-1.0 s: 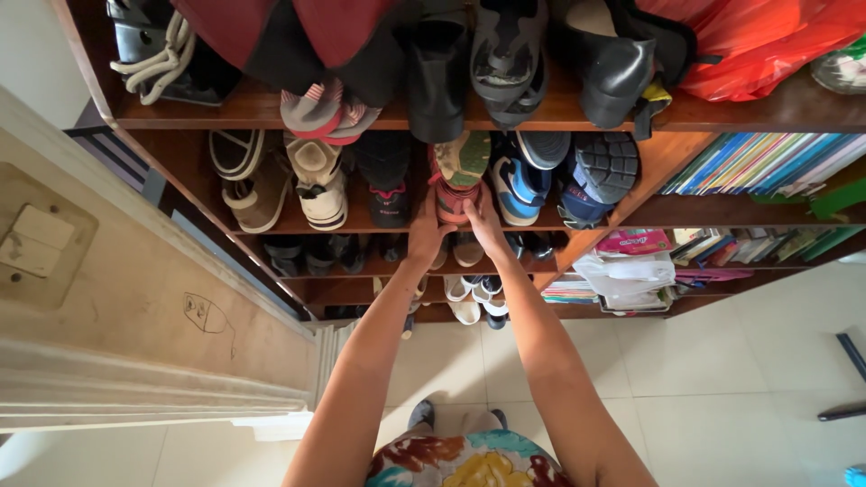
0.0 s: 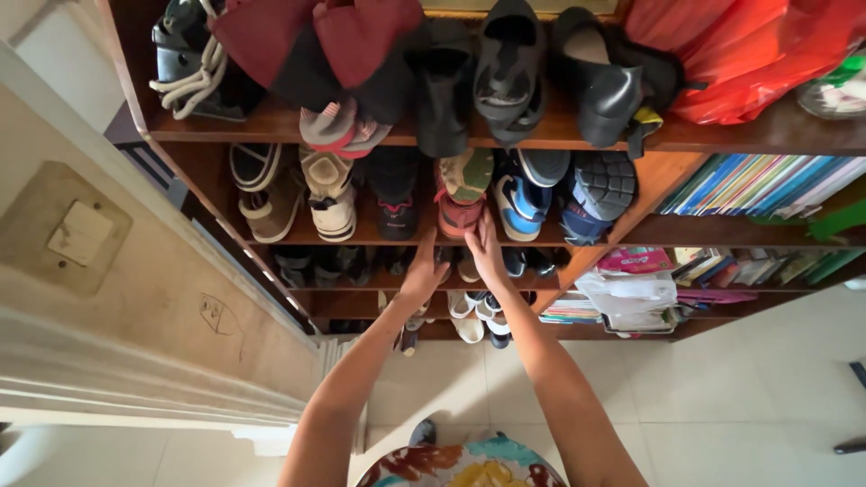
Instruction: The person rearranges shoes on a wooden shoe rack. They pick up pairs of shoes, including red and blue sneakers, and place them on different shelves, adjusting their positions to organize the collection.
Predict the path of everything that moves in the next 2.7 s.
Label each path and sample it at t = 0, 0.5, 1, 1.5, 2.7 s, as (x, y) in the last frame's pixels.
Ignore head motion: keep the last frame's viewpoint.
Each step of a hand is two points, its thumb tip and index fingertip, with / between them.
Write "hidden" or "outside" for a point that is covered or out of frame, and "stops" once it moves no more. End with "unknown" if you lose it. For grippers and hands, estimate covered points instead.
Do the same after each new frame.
left hand: (448, 261)/(433, 224) (439, 271)/(439, 261) (425, 305)/(439, 297) (425, 330)/(435, 317) (360, 287)/(371, 275)
right hand: (464, 229)/(486, 202) (481, 281)/(483, 256) (563, 282)/(553, 283) (575, 310)/(567, 303) (584, 249)/(574, 240)

